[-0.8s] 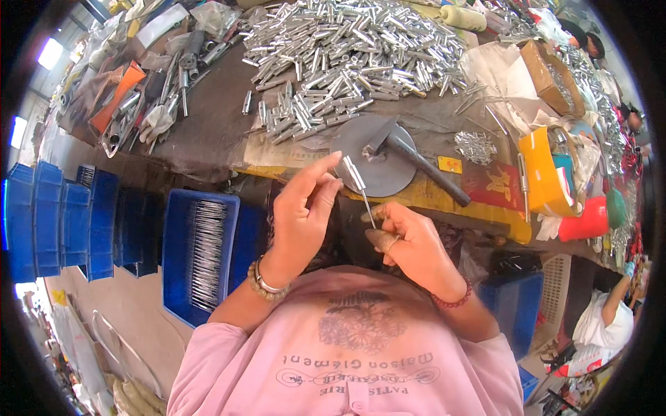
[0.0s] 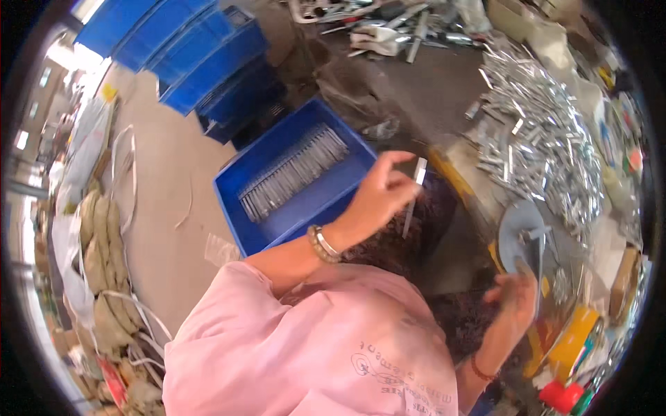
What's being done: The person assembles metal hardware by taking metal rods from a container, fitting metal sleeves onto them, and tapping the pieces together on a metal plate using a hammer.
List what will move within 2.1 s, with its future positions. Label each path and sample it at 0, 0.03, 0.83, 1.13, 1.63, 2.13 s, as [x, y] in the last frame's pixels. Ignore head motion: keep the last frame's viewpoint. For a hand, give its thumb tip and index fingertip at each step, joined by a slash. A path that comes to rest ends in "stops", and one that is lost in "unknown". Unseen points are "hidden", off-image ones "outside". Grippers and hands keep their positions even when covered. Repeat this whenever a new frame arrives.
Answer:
metal rod with fitted sleeve: [414, 193] [395, 188] hidden hidden hidden hidden
left hand: [414, 191]/[408, 160] [396, 180]/[388, 152] [304, 147]/[293, 140] [293, 138]/[283, 131] [469, 158]/[472, 144] [484, 210]/[489, 204]
right hand: [503, 279]/[509, 261] [516, 278]/[521, 262] [519, 274]/[523, 265] [509, 273]/[515, 260] [493, 282]/[496, 270] [574, 276]/[575, 267]

